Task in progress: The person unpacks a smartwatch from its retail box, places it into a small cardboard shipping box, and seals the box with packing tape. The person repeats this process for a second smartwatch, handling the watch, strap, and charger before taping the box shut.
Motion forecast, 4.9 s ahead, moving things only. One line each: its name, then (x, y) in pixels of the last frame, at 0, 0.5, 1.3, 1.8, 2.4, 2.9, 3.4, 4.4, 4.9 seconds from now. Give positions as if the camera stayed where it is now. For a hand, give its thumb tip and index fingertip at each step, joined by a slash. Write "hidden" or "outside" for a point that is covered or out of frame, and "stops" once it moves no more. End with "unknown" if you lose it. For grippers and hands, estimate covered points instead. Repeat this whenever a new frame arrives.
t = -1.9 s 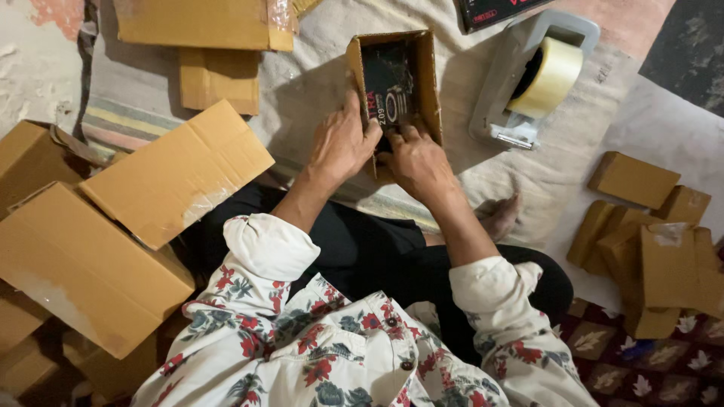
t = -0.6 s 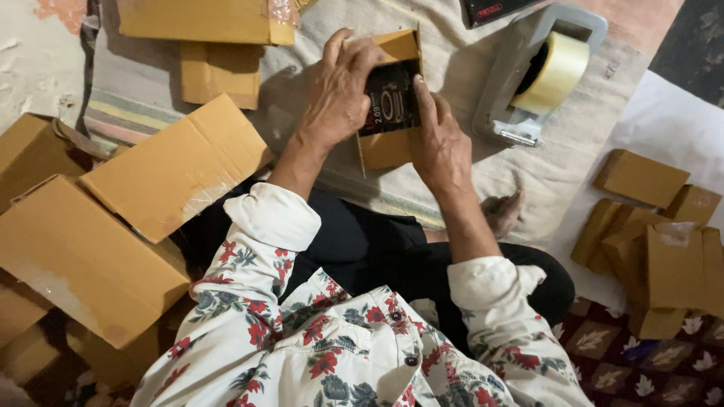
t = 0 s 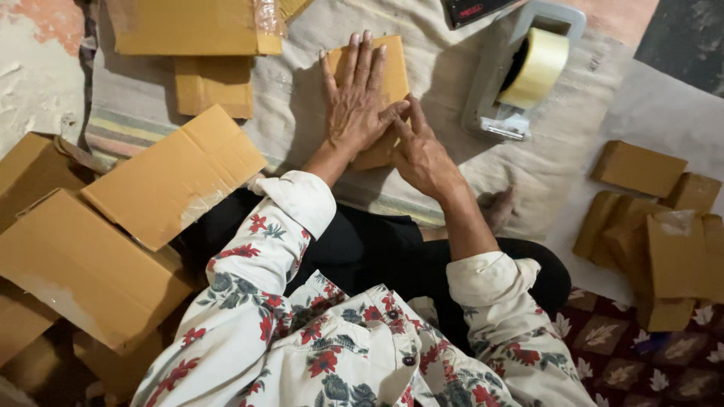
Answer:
small cardboard shipping box: (371, 99) (374, 90) (432, 72) (424, 73) (428, 82) (432, 82) (434, 74) (452, 53) (431, 74)
strip of clear packing tape: hidden hidden hidden (506, 134) (491, 145) (491, 152) (431, 64) (430, 70) (429, 73)
left hand: (407, 103)/(378, 47) (411, 159)/(388, 88) (451, 122)/(474, 68) (436, 109)/(447, 63) (443, 113)/(453, 59) (503, 149)/(457, 65) (427, 105)/(455, 68) (461, 68)/(458, 51) (440, 82)/(438, 14)
right hand: (394, 148)/(389, 106) (515, 104)/(511, 114) (510, 110)/(506, 120) (500, 147)/(491, 158) (487, 156)/(482, 166) (484, 154)/(479, 165) (479, 156)/(471, 168) (450, 64)/(449, 77) (441, 116)/(434, 119)

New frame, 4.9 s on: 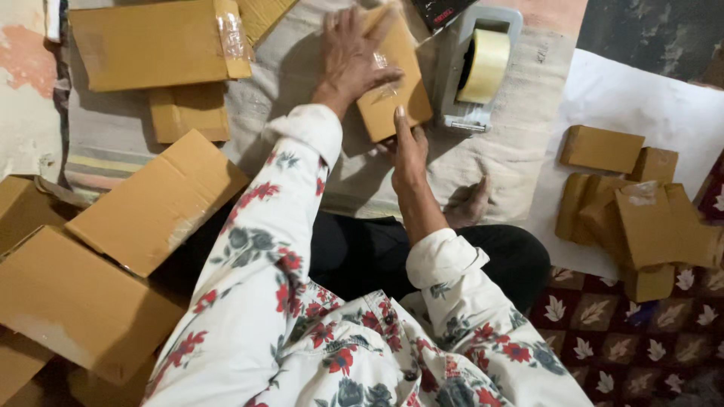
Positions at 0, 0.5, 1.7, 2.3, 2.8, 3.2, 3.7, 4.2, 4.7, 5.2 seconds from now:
small cardboard shipping box: (387, 74) (351, 102) (363, 79) (341, 74) (345, 112) (352, 112) (351, 115) (350, 139) (348, 141) (320, 69)
strip of clear packing tape: (385, 72) (353, 103) hidden hidden (345, 112) (352, 113) (352, 117) (346, 129) (340, 142) (321, 72)
left hand: (396, 80)/(385, 17) (346, 92)/(290, 75) (356, 82)/(321, 50) (312, 79)/(294, 72) (312, 91)/(281, 89) (312, 75)/(304, 80) (312, 72)/(310, 79) (346, 110)/(320, 113) (314, 98)/(312, 96) (263, 62)/(250, 66)
right hand: (401, 111)/(397, 116) (387, 80)/(408, 87) (366, 80)/(402, 50) (365, 71)/(391, 57) (366, 103)/(400, 77) (372, 59)/(384, 60) (373, 88)/(391, 75) (360, 72)/(383, 41) (339, 169)/(374, 138) (371, 75)/(384, 52)

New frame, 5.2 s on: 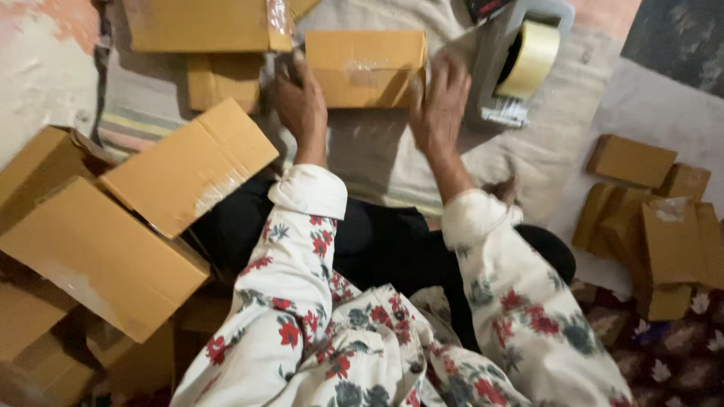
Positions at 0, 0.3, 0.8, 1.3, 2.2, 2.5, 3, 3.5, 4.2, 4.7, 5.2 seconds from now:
small cardboard shipping box: (364, 68) (385, 96) (393, 109) (391, 112) (390, 107) (390, 112) (391, 99) (527, 125) (644, 253) stops
strip of clear packing tape: (364, 71) (376, 85) (394, 107) (393, 109) (388, 104) (389, 114) (460, 128) (533, 142) hidden hidden hidden
black ULTRA smartwatch box lid: hidden hidden hidden hidden hidden hidden hidden hidden hidden outside (419, 30)
left hand: (308, 54)/(291, 57) (381, 70)/(344, 48) (364, 60)/(329, 62) (354, 88)/(323, 85) (387, 77)/(336, 80) (387, 76)/(338, 88) (301, 72)/(335, 81) (351, 139)/(358, 137) (372, 189)/(362, 181) (379, 131)/(341, 98) (379, 119)/(342, 85)
right hand: (416, 80)/(432, 58) (398, 80)/(440, 63) (442, 76)/(448, 92) (416, 114)/(447, 96) (414, 100)/(447, 103) (411, 95)/(446, 103) (482, 93)/(454, 84) (565, 183)/(566, 174) (677, 282)/(656, 267) (449, 45)/(438, 39) unknown

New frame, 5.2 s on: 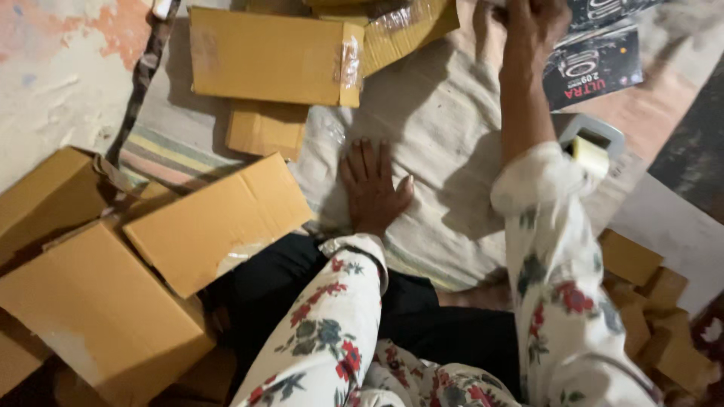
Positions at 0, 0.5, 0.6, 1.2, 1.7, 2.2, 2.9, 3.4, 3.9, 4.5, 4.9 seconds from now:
black ULTRA smartwatch box lid: (466, 114) (394, 147) (396, 152) (400, 142) (418, 148) (420, 151) (434, 158) (434, 151) (396, 123) (401, 148) (403, 144)
white plastic watch tray: hidden hidden hidden hidden hidden hidden (452, 151) (451, 168) (446, 155) (481, 150) (505, 164)
smartwatch body: hidden hidden hidden hidden hidden hidden hidden (448, 209) (451, 194) (481, 183) (496, 199)
white watch charger cable: hidden hidden hidden hidden hidden hidden hidden hidden (451, 157) (473, 164) (489, 168)
white paper leaflet: hidden hidden hidden hidden hidden hidden hidden hidden (427, 150) (477, 152) (473, 153)
left hand: (409, 179)/(383, 143) (358, 139)/(351, 138) (385, 151)/(371, 143) (427, 166)/(391, 128) (438, 166)/(417, 164) (441, 172)/(418, 154) (436, 178)/(418, 160) (439, 175)/(424, 163) (381, 135)/(376, 116) (445, 161)/(421, 146) (396, 186)/(392, 124)

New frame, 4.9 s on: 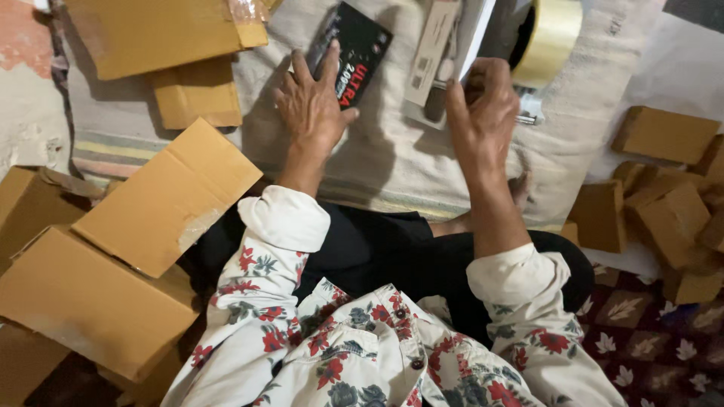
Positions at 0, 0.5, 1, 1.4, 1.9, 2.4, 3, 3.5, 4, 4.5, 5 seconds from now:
black ULTRA smartwatch box lid: (345, 62) (314, 42) (314, 58) (331, 35) stops
white plastic watch tray: (466, 51) (427, 47) (449, 57) (385, 92) (323, 70) (334, 68) (342, 74) (347, 71) (348, 79) (372, 95) (358, 90)
smartwatch body: (436, 104) (417, 116) (417, 116) (417, 116) (412, 110) (468, 63) (453, 71) (505, 68) (498, 88) (421, 87) (451, 81)
white watch charger cable: (447, 62) (432, 63) (418, 64) (407, 65) stops
left hand: (356, 114)/(327, 40) (340, 91)/(296, 35) (343, 59)/(301, 15) (365, 109)/(361, 88) (312, 53)/(312, 59) (327, 47)/(329, 41) (336, 52)/(340, 55) (343, 55)/(345, 54) (346, 55)/(347, 61) (360, 67)/(360, 79) (347, 61)/(344, 86)
right hand: (447, 86)/(461, 74) (395, 124)/(457, 54) (505, 79)/(460, 59) (454, 87)/(442, 94) (410, 122)/(422, 97) (560, 38)/(469, 20) (562, 41)/(462, 14) (576, 45)/(480, 28) (526, 48)/(457, 78) (405, 95)/(426, 50) (461, 59)/(432, 56)

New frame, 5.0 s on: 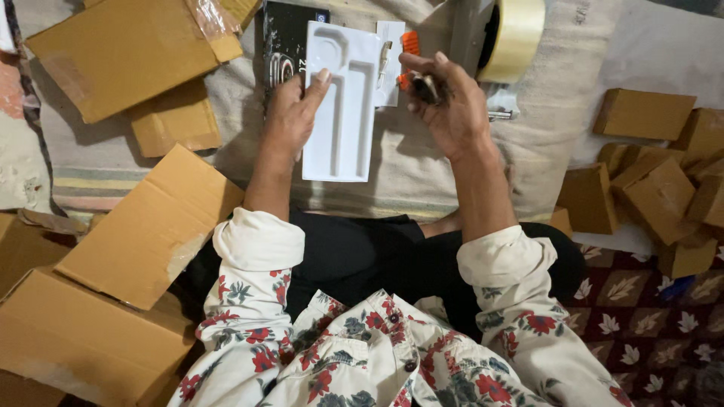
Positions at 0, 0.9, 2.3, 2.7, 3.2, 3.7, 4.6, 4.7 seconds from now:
white plastic watch tray: (340, 102) (337, 98) (368, 110) (389, 120) (381, 120) (299, 81) (345, 80) (349, 83)
smartwatch body: (427, 88) (411, 80) (416, 56) (394, 72) (387, 69) (265, 26) (308, 34) (314, 36)
white watch charger cable: (384, 66) (384, 66) (384, 66) (384, 66) (384, 66) (384, 66) (357, 90) (347, 98)
left hand: (326, 75)/(326, 98) (327, 70)/(322, 90) (367, 89)/(355, 92) (379, 117)/(377, 88) (363, 115)/(371, 83) (271, 76)/(269, 54) (314, 71)/(321, 59) (317, 76)/(324, 63)
right hand: (438, 63)/(409, 62) (517, 46)/(440, 24) (420, 69)/(410, 64) (407, 82)/(406, 90) (407, 81)/(420, 89) (412, 88)/(408, 77) (363, 129)/(376, 125) (353, 131)/(365, 127)

